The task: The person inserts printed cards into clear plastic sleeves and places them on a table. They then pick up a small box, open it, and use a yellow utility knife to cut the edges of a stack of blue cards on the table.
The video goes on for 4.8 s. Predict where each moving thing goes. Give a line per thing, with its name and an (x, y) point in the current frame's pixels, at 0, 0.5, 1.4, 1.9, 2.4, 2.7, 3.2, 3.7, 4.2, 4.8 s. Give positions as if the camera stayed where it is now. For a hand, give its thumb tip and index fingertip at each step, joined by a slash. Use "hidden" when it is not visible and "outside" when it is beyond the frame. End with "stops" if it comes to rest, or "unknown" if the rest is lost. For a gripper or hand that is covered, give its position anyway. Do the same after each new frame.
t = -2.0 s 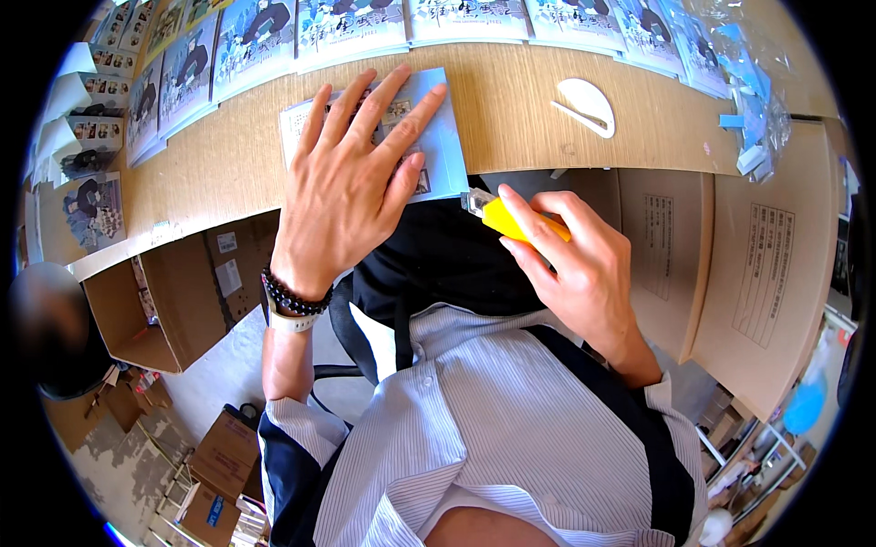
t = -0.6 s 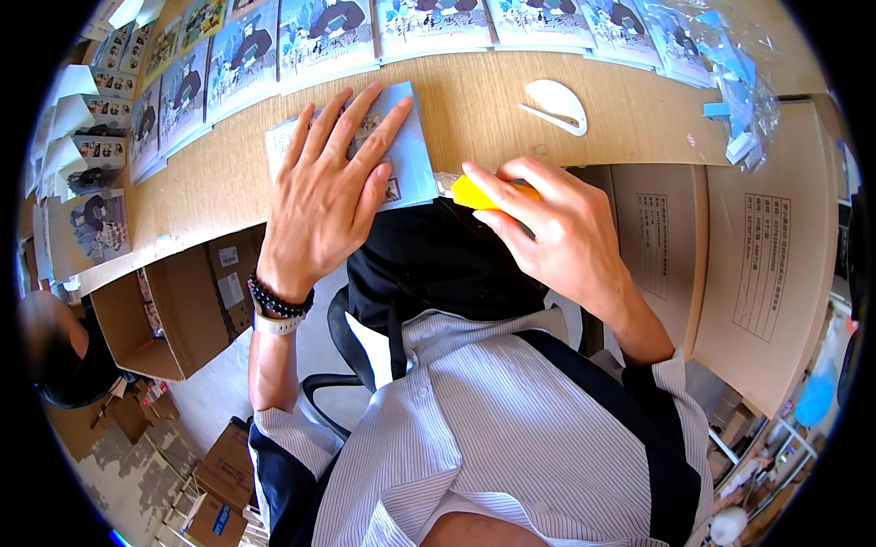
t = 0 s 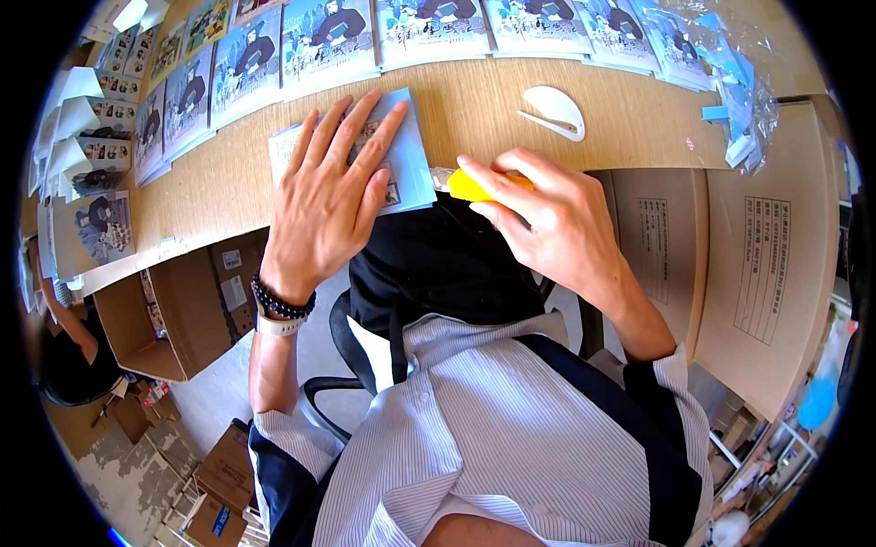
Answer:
yellow utility knife: (478, 185) (475, 178) (471, 168) (479, 189) (504, 229) (490, 212) (482, 202) (476, 161) (476, 136) (504, 181)
blue printed card packet: (353, 159) (354, 158) (351, 160) (354, 162) (356, 165) (357, 166) (358, 165) (361, 165) (354, 166) (298, 177)
left hand: (376, 166)/(401, 105) (376, 167)/(400, 106) (375, 162)/(397, 101) (381, 167)/(405, 108) (386, 174)/(413, 116) (380, 175)/(411, 117) (384, 173)/(413, 117) (385, 180)/(412, 114) (391, 184)/(398, 112) (302, 220)/(307, 124)
right hand: (481, 210)/(468, 165) (479, 203)/(464, 159) (476, 193)/(461, 149) (483, 213)/(471, 169) (510, 244)/(492, 202) (493, 233)/(478, 188) (485, 226)/(471, 182) (476, 186)/(467, 143) (477, 160)/(466, 118) (498, 203)/(492, 154)

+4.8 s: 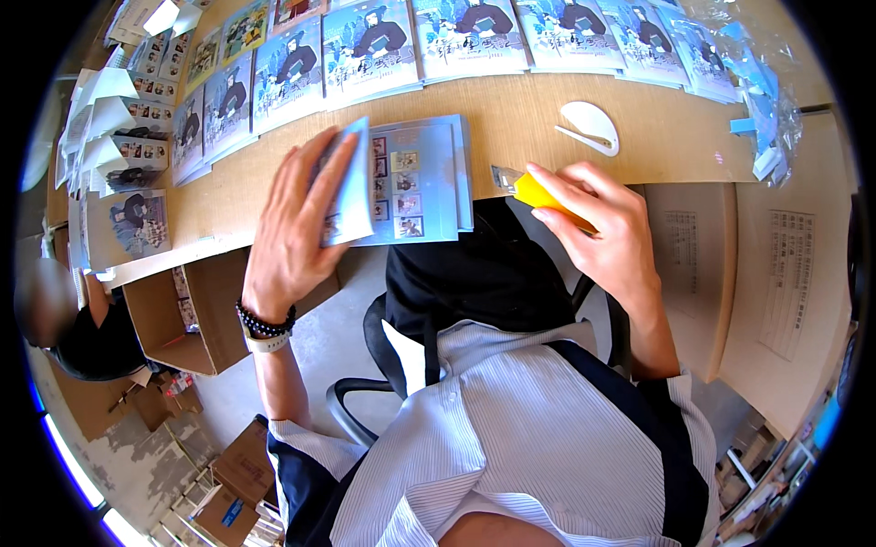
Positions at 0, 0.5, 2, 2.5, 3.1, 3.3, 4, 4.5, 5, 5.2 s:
yellow utility knife: (541, 194) (503, 253) (522, 218) (522, 213) (520, 207) (519, 213) (526, 226) stops
blue printed card packet: (342, 186) (264, 189) stops
blue printed card packet: (390, 182) (390, 182) (399, 165) (398, 164) (396, 161) (398, 163) (402, 169) (400, 166) hidden hidden
left hand: (344, 226)/(351, 135) (427, 248)/(414, 155) (453, 225)/(456, 149) (452, 227)/(453, 148) (452, 217)/(450, 141) unknown
right hand: (535, 215)/(530, 168) (505, 272)/(493, 230) (522, 240)/(513, 198) (524, 234)/(512, 193) (522, 228)/(511, 189) (523, 235)/(508, 194) (530, 247)/(514, 205) stops

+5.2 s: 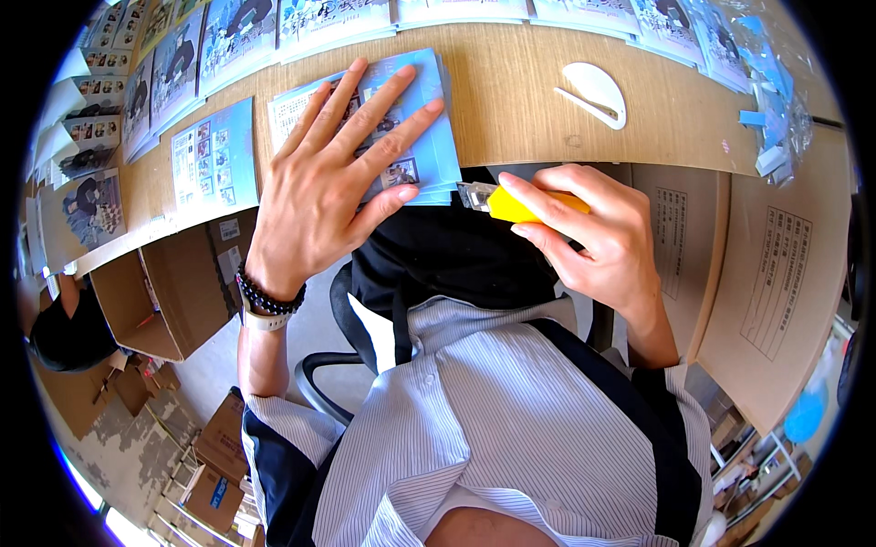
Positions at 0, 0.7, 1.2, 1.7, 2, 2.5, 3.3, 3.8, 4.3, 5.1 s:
yellow utility knife: (517, 204) (514, 185) (515, 191) (517, 191) (515, 192) (506, 170) (498, 98) (546, 180) (508, 213) (510, 218)
blue printed card packet: hidden hidden (366, 126) (367, 126) (368, 126) (369, 126) (365, 138) (291, 122) (206, 155) (210, 160)
right hand: (517, 225)/(503, 179) (517, 206)/(502, 159) (517, 216)/(502, 165) (519, 215)/(505, 166) (528, 215)/(508, 169) (509, 197)/(497, 148) (499, 121)/(489, 77) (540, 201)/(537, 149) (506, 233)/(500, 189) (509, 242)/(500, 199)

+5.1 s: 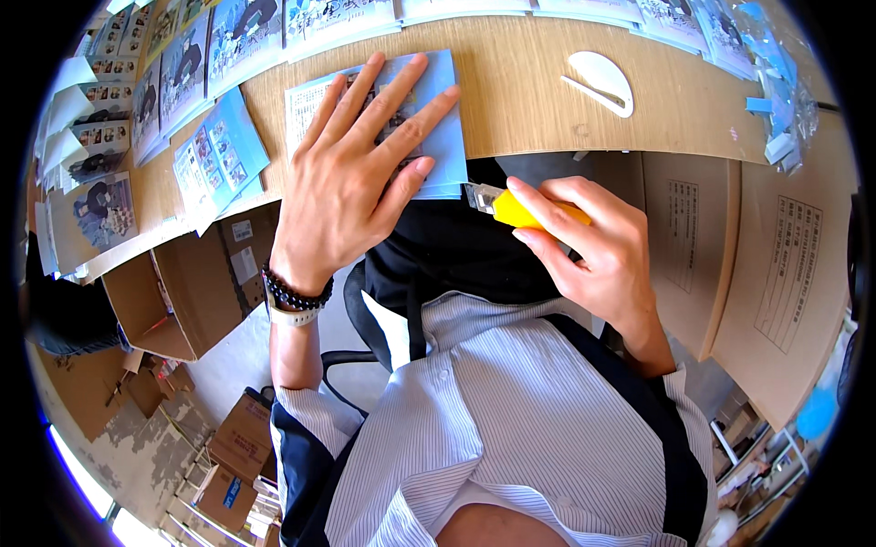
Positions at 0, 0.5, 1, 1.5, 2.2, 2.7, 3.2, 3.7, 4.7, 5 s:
yellow utility knife: (521, 209) (523, 209) (522, 212) (520, 210) (528, 229) (527, 226) (527, 224) (522, 204) (551, 182) (521, 212)
blue printed card packet: (376, 126) (379, 127) (378, 128) (377, 128) (387, 147) (388, 147) (387, 147) (386, 147) (350, 135) (227, 157)
left hand: (426, 151)/(450, 93) (430, 153)/(454, 94) (430, 150)/(453, 94) (429, 151)/(455, 95) (461, 229)/(445, 100) (460, 228)/(447, 101) unknown
right hand: (521, 234)/(511, 189) (521, 232)/(512, 185) (520, 233)/(512, 187) (522, 233)/(512, 184) (529, 250)/(515, 203) (528, 248)/(515, 200) (529, 248)/(516, 201) (522, 225)/(512, 178) (544, 204)/(538, 148) (519, 233)/(511, 185)

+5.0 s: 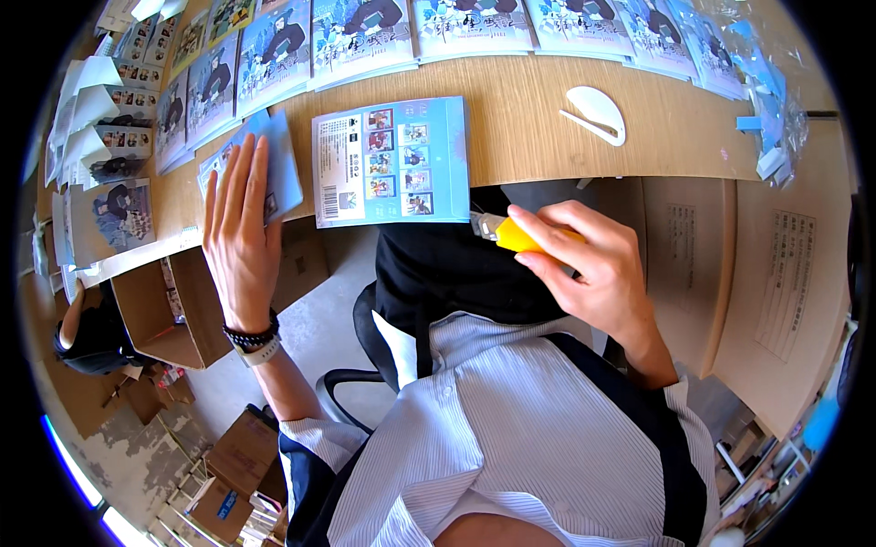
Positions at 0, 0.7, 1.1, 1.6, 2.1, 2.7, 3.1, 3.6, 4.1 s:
yellow utility knife: (523, 235) (523, 234) (527, 233) (534, 236) (528, 236) (524, 217) (522, 210) (522, 218) (526, 220)
left hand: (269, 201)/(265, 140) (451, 175)/(480, 124) (448, 174)/(475, 119) (442, 189)/(461, 116) (442, 189)/(462, 118) (447, 189)/(453, 111) (444, 186)/(451, 110) stops
right hand: (522, 254)/(514, 210) (520, 255)/(513, 208) (523, 253)/(519, 207) (534, 253)/(527, 210) (526, 256)/(520, 214) (524, 238)/(516, 195) (522, 231)/(513, 187) (524, 240)/(513, 198) (525, 242)/(517, 199)

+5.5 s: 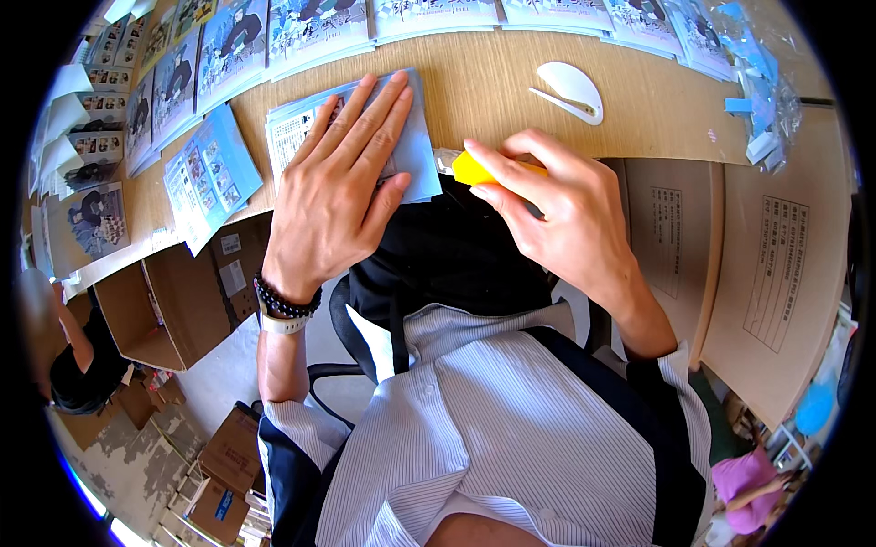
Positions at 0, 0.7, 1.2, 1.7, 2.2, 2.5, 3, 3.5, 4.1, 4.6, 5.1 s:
yellow utility knife: (482, 170) (482, 203) (479, 192) (484, 210) (498, 246) (504, 239) (484, 211) (472, 182) (466, 120) (526, 184) (488, 236)
blue printed card packet: (355, 146) (351, 177) (352, 179) (354, 181) (347, 170) (347, 168) (345, 166) (346, 170) (346, 170) (263, 155) (198, 180)
left hand: (419, 181)/(406, 90) (430, 241)/(406, 127) unknown
right hand: (482, 191)/(474, 152) (479, 225)/(466, 179) (476, 217)/(465, 172) (483, 231)/(470, 187) (497, 264)/(482, 223) (508, 259)/(490, 217) (482, 234)/(468, 190) (466, 206)/(461, 162) (464, 145)/(459, 105) (517, 206)/(513, 151) (485, 256)/(476, 210)

